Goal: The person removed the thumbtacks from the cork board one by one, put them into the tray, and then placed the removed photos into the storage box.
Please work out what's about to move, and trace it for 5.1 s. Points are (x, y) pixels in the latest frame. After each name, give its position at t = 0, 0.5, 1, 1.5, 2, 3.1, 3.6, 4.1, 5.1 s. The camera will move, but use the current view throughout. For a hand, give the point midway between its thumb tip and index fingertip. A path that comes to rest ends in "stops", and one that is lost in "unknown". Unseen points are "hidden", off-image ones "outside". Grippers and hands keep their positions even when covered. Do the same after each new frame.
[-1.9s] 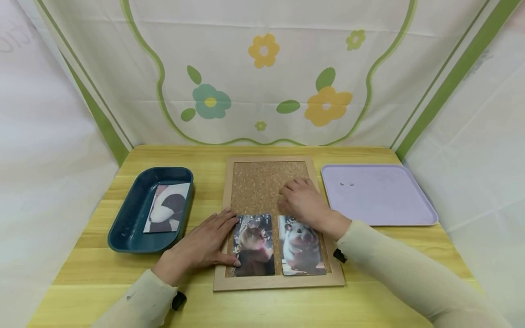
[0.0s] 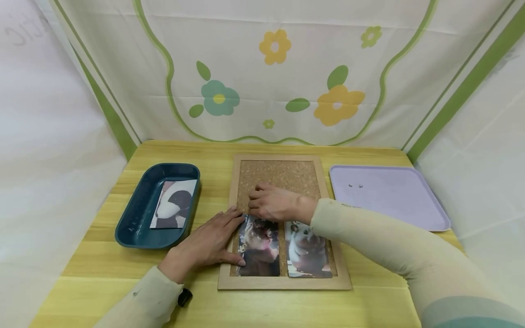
right hand: (254, 215) (253, 216) (254, 216) (255, 216) (253, 214) (252, 215) (253, 214) (265, 207) (309, 196)

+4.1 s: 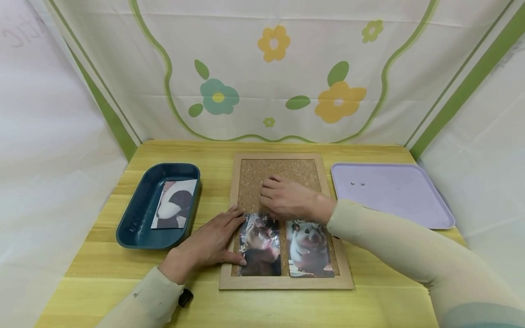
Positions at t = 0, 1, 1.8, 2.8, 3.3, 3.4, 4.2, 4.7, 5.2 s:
right hand: (266, 207) (310, 195) (347, 194) (367, 190) (368, 189) (368, 188) (359, 186) (323, 203) (289, 235)

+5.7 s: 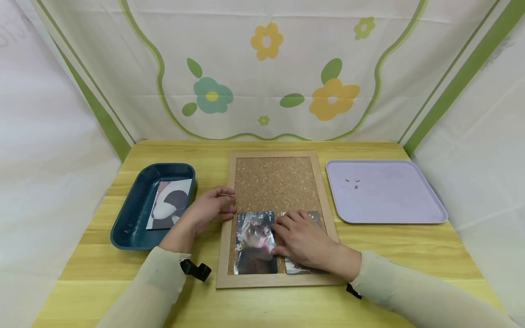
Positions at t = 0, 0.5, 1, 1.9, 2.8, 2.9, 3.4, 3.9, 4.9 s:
brown hamster photo: (256, 242) (256, 242) (256, 241) (256, 241) (254, 238) (253, 235) (251, 225) (249, 221) (248, 219)
left hand: (231, 196) (232, 198) (233, 196) (239, 220) (242, 231) (241, 229) (237, 220) (235, 216) (235, 212)
right hand: (271, 241) (271, 244) (271, 243) (271, 242) (272, 243) (272, 242) (277, 240) (305, 227) (317, 225)

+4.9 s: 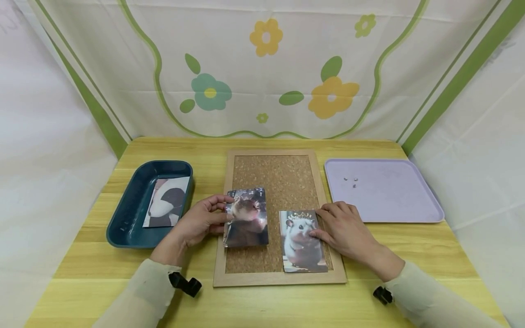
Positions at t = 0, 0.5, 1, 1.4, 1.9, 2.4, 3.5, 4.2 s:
brown hamster photo: (246, 218) (242, 216) (231, 214) (205, 202) (163, 192) (152, 193) (161, 198) (163, 196)
left hand: (233, 210) (228, 208) (217, 206) (188, 194) (145, 184) (134, 185) (149, 188) (152, 186)

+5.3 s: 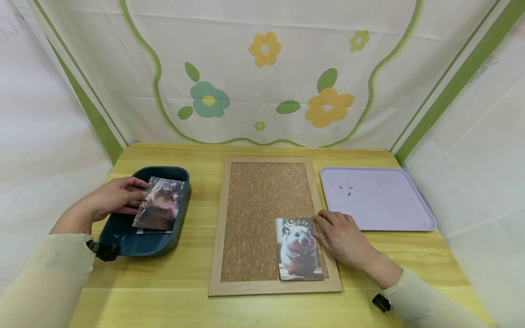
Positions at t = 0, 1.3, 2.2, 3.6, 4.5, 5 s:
left hand: (144, 189) (231, 206) (282, 238) (282, 248) unknown
right hand: (315, 226) (316, 225) (316, 226) (316, 226) (312, 221) (299, 219)

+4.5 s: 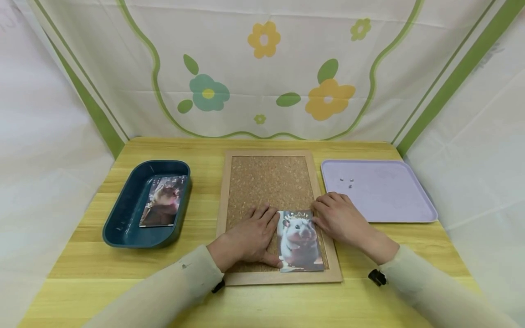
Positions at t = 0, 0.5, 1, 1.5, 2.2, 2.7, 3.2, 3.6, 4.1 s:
right hand: (312, 214) (300, 212) (292, 214) stops

